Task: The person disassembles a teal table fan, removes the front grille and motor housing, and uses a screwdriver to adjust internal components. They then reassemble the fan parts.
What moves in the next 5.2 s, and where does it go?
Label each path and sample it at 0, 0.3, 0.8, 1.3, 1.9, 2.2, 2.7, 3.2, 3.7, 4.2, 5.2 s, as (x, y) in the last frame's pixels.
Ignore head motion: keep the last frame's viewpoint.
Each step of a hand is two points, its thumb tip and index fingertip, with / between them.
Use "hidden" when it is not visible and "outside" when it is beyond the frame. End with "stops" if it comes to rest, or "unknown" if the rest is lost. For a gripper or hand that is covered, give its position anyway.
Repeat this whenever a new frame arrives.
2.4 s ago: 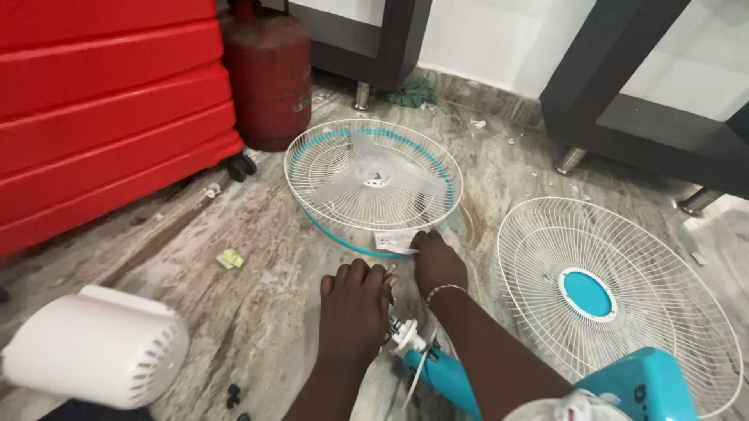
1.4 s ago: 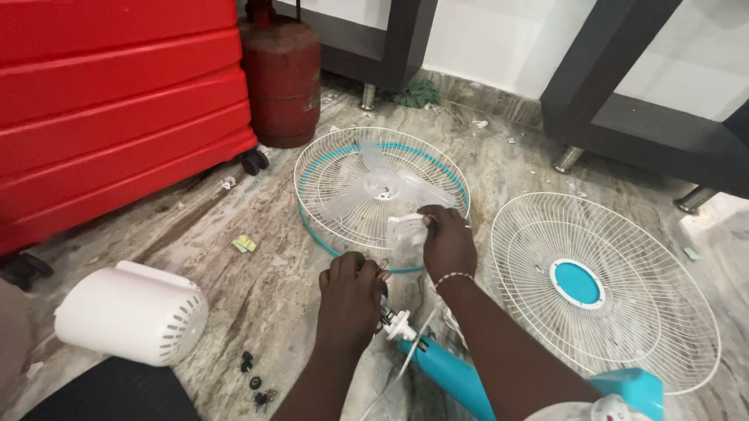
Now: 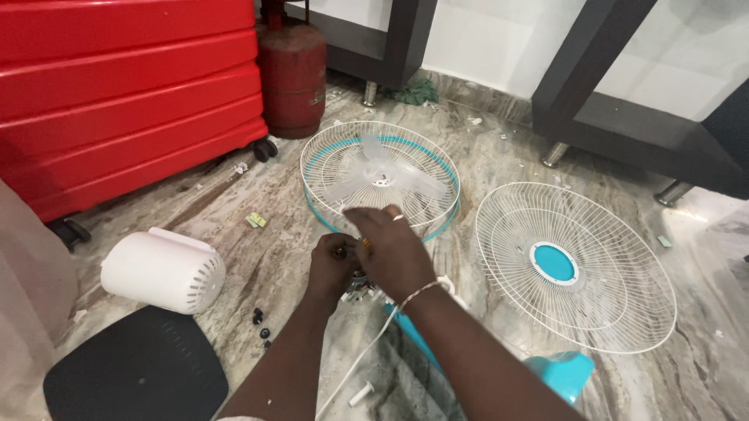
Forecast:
white round slotted motor cover: hidden (357, 237) (349, 255) (354, 254) (352, 260) (358, 267) (361, 268) (366, 293) (362, 257) (357, 259) (357, 267)
teal table fan body with motor: (427, 345) (532, 381) (428, 352) (444, 358) (445, 365) (517, 372) (511, 326) (509, 313) (506, 286) (500, 292) (497, 293)
small yellow screwdriver: (364, 246) (346, 272) (381, 267) (391, 271) hidden hidden hidden hidden (409, 264) (399, 264) hidden
left hand: (365, 255)/(355, 245) (348, 252)/(346, 237) (348, 262)/(348, 247) (354, 255)/(351, 246) (356, 257)/(341, 246) (347, 256)/(344, 246) (350, 271)/(340, 255) (351, 289)/(340, 273) (369, 276)/(342, 256) (365, 272)/(337, 261) (337, 259)/(335, 262)
right hand: (364, 243)/(345, 213) (343, 275)/(329, 247) (352, 273)/(367, 239) (364, 286)/(370, 245) (363, 310)/(382, 245) (399, 316)/(399, 287) (412, 283)/(401, 269) (412, 297)/(400, 274) (407, 285)/(397, 261) (385, 282)/(383, 233) (369, 303)/(368, 248)

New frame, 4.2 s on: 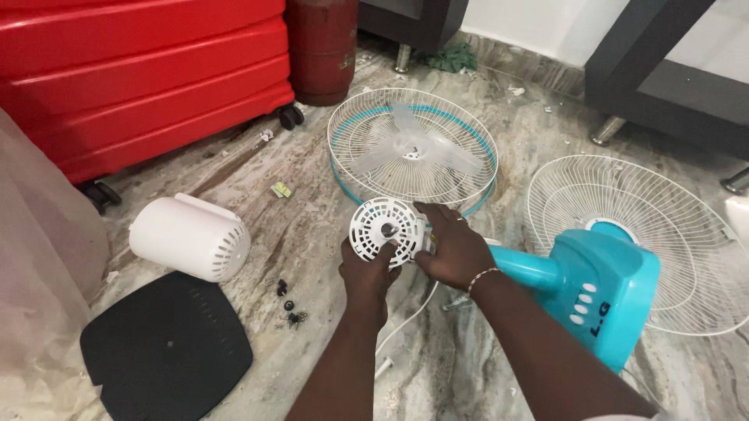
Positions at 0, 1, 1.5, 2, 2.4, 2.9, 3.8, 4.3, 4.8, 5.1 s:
left hand: (394, 245)/(365, 232) (366, 231)/(362, 233) (373, 234)/(361, 234) (373, 237)/(361, 234) (373, 236)/(360, 235) (373, 235)/(362, 233) (374, 243)/(364, 232) stops
right hand: (414, 257)/(415, 205) (398, 277)/(398, 221) (396, 277)/(400, 221) (395, 278)/(406, 216) (394, 280)/(406, 217) (400, 277)/(405, 217) stops

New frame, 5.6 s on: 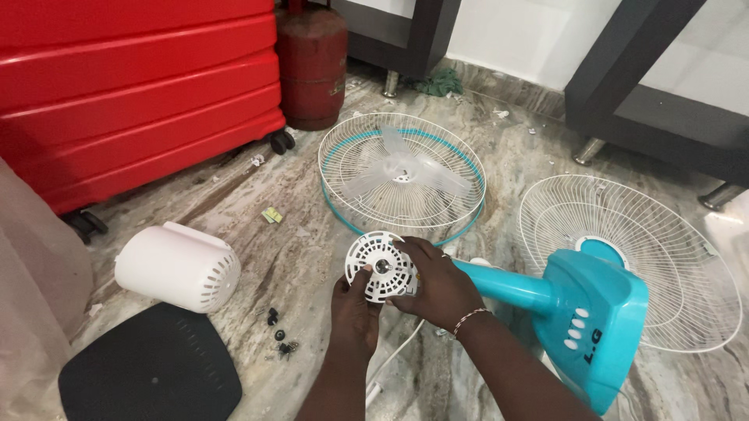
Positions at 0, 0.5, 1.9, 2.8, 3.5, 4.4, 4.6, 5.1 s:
small yellow screwdriver: hidden hidden hidden hidden hidden (422, 290) (436, 290) (429, 260)
small metal screw: hidden hidden hidden hidden hidden (399, 295) (413, 285) (404, 264)
right hand: (394, 304)/(395, 243) (393, 304)/(394, 243) (440, 281)/(438, 280) (296, 346)/(292, 335) (308, 335)/(311, 336) (397, 297)/(399, 292) (413, 283)/(416, 280) (407, 264)/(414, 261)

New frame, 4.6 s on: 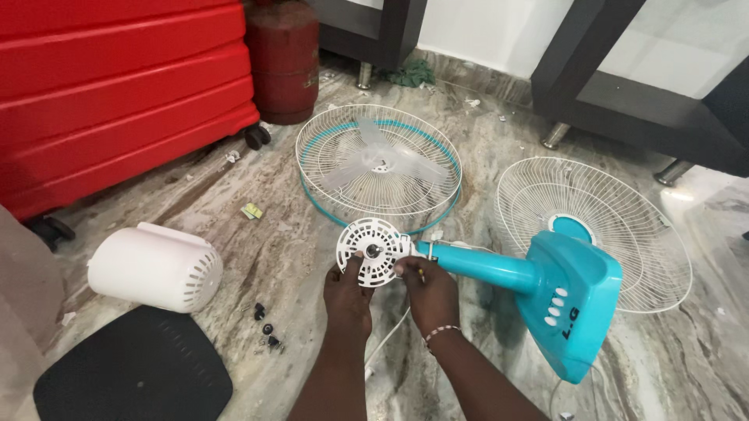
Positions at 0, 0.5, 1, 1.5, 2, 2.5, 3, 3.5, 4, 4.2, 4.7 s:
small yellow screwdriver: (419, 274) (411, 246) (410, 249) (409, 252) (408, 256) stops
small metal screw: (397, 270) (387, 251) stops
right hand: (397, 269)/(399, 265) (390, 251)/(397, 248) (386, 253)/(393, 247) (389, 255)/(394, 255) (391, 258)/(392, 250) (394, 265)/(394, 257) (391, 261)/(392, 253) stops

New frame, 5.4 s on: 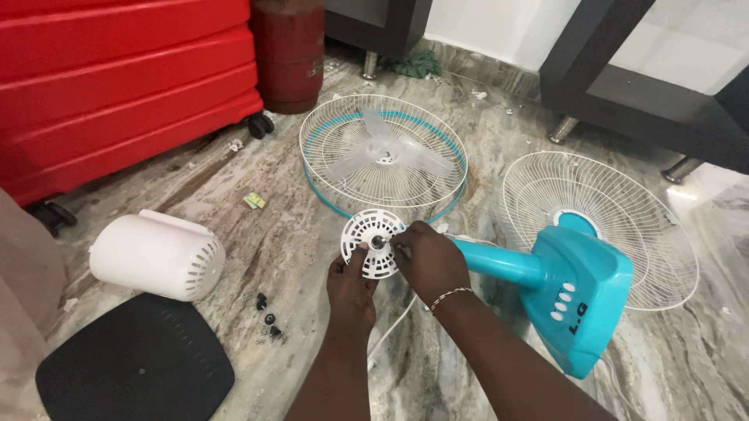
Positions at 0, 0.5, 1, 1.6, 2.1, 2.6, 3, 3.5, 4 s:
small yellow screwdriver: (422, 230) (430, 216) (425, 220) (424, 221) (423, 223) (407, 231) (400, 222) hidden hidden
right hand: (396, 252)/(395, 247) (432, 225)/(435, 200) (427, 215)/(426, 199) (427, 217)/(426, 203) (428, 219)/(426, 206) (411, 225)/(405, 215) (397, 225)/(399, 214) (401, 222)/(411, 216) (393, 219)/(409, 217)

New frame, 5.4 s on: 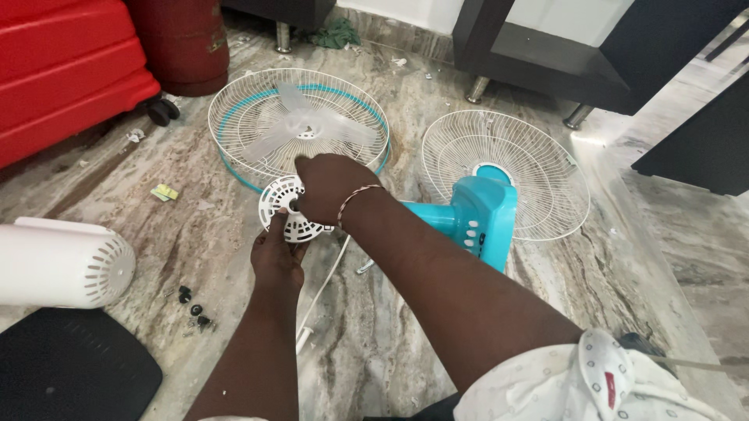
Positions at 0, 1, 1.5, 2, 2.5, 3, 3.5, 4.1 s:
right hand: (301, 201)/(311, 176) (310, 192)/(319, 184) (318, 196)/(322, 190) (301, 201)/(323, 188) (313, 181)/(318, 178) (322, 196)/(323, 190) (307, 199)/(319, 194) (315, 188)/(323, 185)

